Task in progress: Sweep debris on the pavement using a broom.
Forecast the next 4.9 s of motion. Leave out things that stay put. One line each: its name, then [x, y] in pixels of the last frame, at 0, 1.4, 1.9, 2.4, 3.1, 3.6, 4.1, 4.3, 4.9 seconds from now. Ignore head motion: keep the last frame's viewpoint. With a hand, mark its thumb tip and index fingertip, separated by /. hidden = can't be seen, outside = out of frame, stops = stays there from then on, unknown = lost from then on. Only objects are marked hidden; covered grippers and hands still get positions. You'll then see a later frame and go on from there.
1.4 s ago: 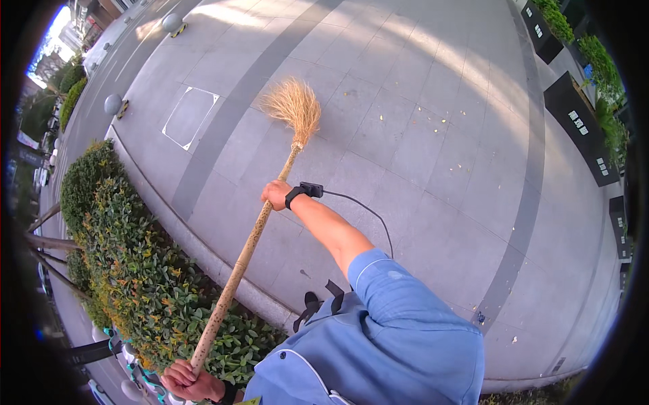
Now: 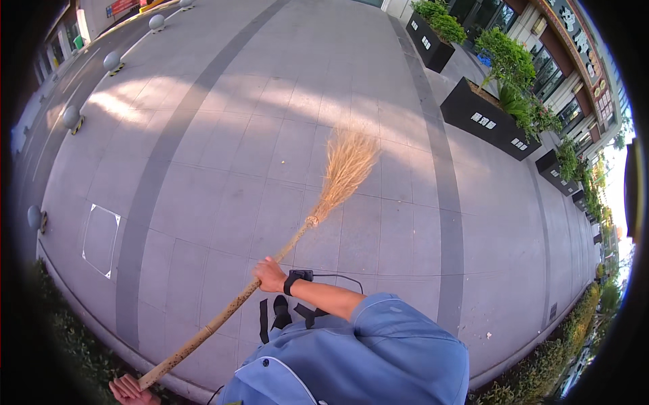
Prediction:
straw broom with bamboo handle: [272, 265] [428, 216] [352, 137] [432, 130] [515, 202] [510, 224] [497, 266] [516, 267] [553, 236]
scattered dry leaves and crumbs: [469, 326] [469, 326] [469, 326] [469, 326] [469, 326] [469, 326] [469, 326] [469, 326] [565, 254]
blue wrapper: [442, 344] [442, 344] [442, 344] [442, 344] [442, 344] [442, 344] [442, 344] [442, 344] [569, 253]
left hand: [110, 382]/[126, 393] [305, 161]/[307, 179] [285, 206]/[311, 220] [451, 103]/[454, 121] [508, 116]/[506, 118] [539, 158]/[533, 154] [548, 235]/[545, 227] [561, 212]/[557, 205] [570, 174]/[565, 169]
right hand: [262, 280]/[259, 277] [414, 237]/[415, 235] [325, 164]/[324, 161] [402, 146]/[402, 144] [490, 216]/[492, 217] [470, 249]/[472, 251] [450, 279]/[449, 279] [481, 268]/[483, 270] [534, 241]/[536, 242]

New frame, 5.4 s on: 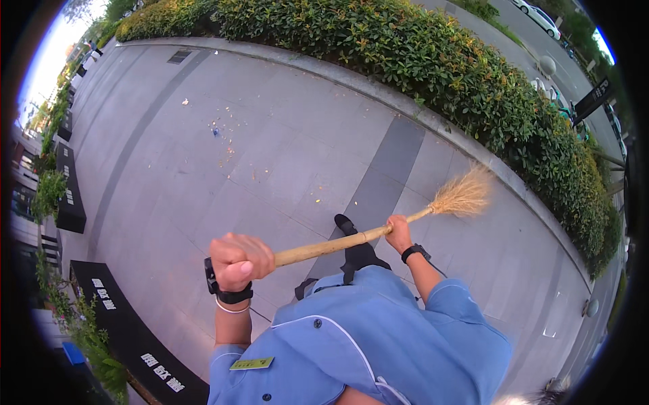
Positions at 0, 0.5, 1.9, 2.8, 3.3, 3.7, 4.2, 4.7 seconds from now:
straw broom with bamboo handle: [385, 230] [384, 151] [296, 166] [178, 120] [189, 209] [226, 244] [135, 206] [121, 216]
scattered dry leaves and crumbs: [231, 150] [231, 150] [231, 150] [231, 150] [231, 150] [231, 150] [153, 120] [138, 126]
left hand: [257, 265]/[241, 271] [340, 141]/[320, 152] [188, 176]/[177, 184] [134, 153]/[131, 170] [105, 254]/[109, 267] [132, 232]/[131, 244] [60, 258]/[65, 272] [63, 279]/[67, 289]
right hand: [389, 228]/[390, 226] [391, 164]/[390, 163] [328, 179]/[327, 176] [204, 136]/[202, 134] [242, 202]/[240, 202] [281, 248]/[282, 246] [160, 222]/[158, 222] [154, 221]/[153, 219]

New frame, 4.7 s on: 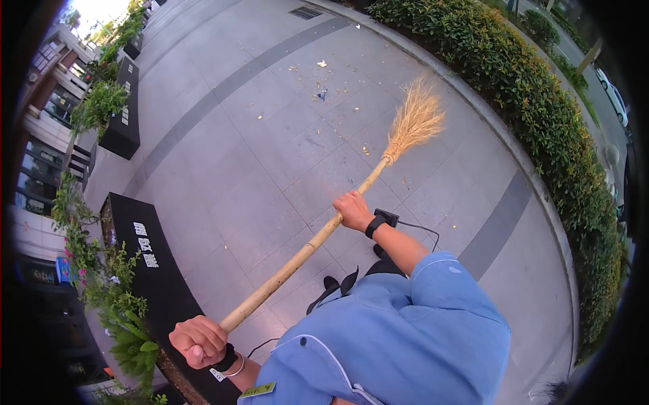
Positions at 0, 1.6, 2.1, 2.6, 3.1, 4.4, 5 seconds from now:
straw broom with bamboo handle: [343, 215] [196, 119] [213, 194] [140, 184] [167, 147] [192, 59] [271, 58]
left hand: [198, 344]/[195, 351] [98, 184]/[101, 201] [120, 170]/[122, 180] [64, 237]/[69, 244] [88, 217]/[91, 227] [120, 86]/[116, 100] [188, 43]/[187, 52]
right hand: [341, 214]/[341, 212] [230, 132]/[229, 132] [266, 217]/[267, 216] [172, 197]/[170, 197] [209, 151]/[204, 150] [214, 83]/[213, 81] [310, 90]/[308, 89]

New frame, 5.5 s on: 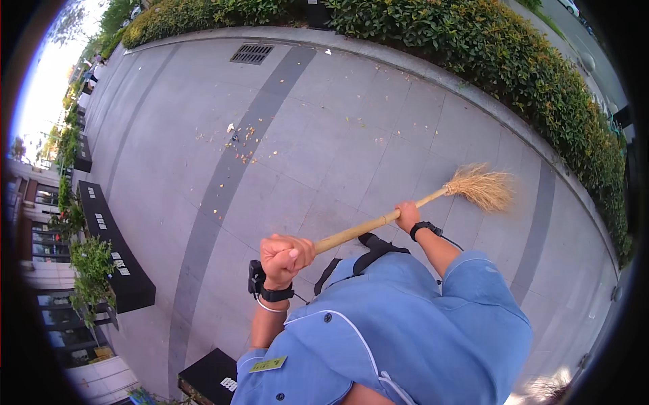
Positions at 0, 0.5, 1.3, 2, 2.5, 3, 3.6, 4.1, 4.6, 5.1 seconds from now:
straw broom with bamboo handle: [396, 215] [251, 229] [317, 162] [292, 70] [201, 95] [209, 83] [182, 50] [198, 56] [180, 61] [249, 102]
small white scrap: [328, 52] [328, 52] [328, 52] [328, 52] [221, 13] [175, 84] stops
left hand: [292, 251]/[284, 266] [219, 358]/[233, 370] [183, 204]/[182, 212] [222, 71]/[212, 88] [157, 100]/[158, 121] [138, 109]/[134, 124] [171, 33]/[166, 40] [158, 48]/[160, 55] [148, 52]/[152, 61] [274, 174]/[295, 160]
right hand: [395, 215]/[395, 215] [261, 238]/[260, 239] [339, 172]/[338, 172] [301, 99]/[300, 99] [217, 123]/[215, 123] [231, 105]/[230, 105] [193, 73]/[193, 73] [214, 81]/[214, 80] [197, 87]/[196, 86] [269, 117]/[267, 118]

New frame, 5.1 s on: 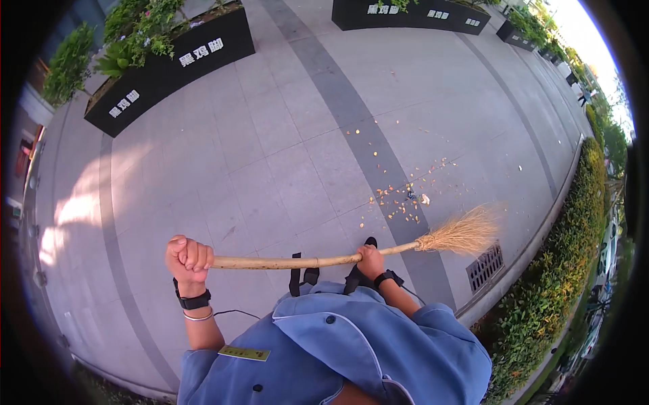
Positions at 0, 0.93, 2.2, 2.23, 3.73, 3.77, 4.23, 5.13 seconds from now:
straw broom with bamboo handle: [357, 258] [275, 241] [385, 115] [384, 114] [304, 11] [299, 11] [262, 4] outside
left hand: [181, 239]/[182, 261] [145, 379]/[166, 397] [279, 63]/[276, 75] [274, 63]/[271, 75] outside outside outside outside
right hand: [360, 256]/[360, 254] [267, 248]/[265, 249] [385, 146]/[381, 145] [384, 146]/[381, 146] [287, 27]/[286, 26] [283, 26]/[282, 25] [256, 16]/[254, 16] outside

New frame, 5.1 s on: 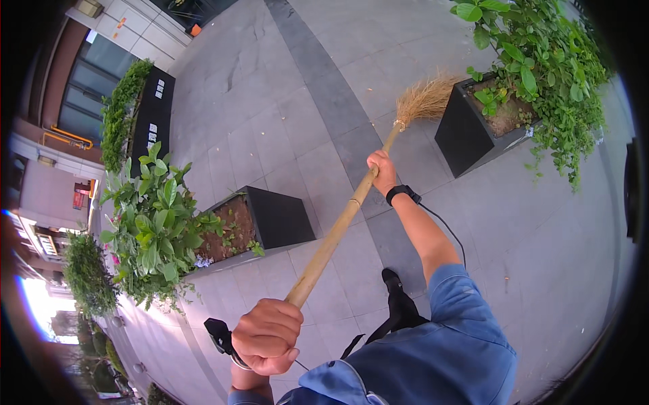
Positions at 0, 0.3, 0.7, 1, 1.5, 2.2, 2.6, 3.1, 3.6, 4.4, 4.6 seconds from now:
straw broom with bamboo handle: [373, 174] [355, 161] [322, 221] [294, 311] [311, 384] [374, 400] outside outside outside [271, 365] [250, 373]
left hand: [286, 351]/[262, 351] [267, 326]/[259, 343] [120, 359]/[146, 381] [83, 355]/[97, 373] [137, 352]/[144, 363] [187, 394]/[194, 404] outside [187, 379]/[195, 373] outside unknown
right hand: [369, 168]/[370, 166] [346, 168]/[346, 167] [313, 218]/[306, 217] [296, 301]/[290, 297] [314, 379]/[312, 373] [370, 381]/[370, 377] [417, 395]/[418, 393] [390, 403]/[391, 401] [372, 399]/[373, 398] [269, 369]/[266, 367] [254, 360]/[251, 360]

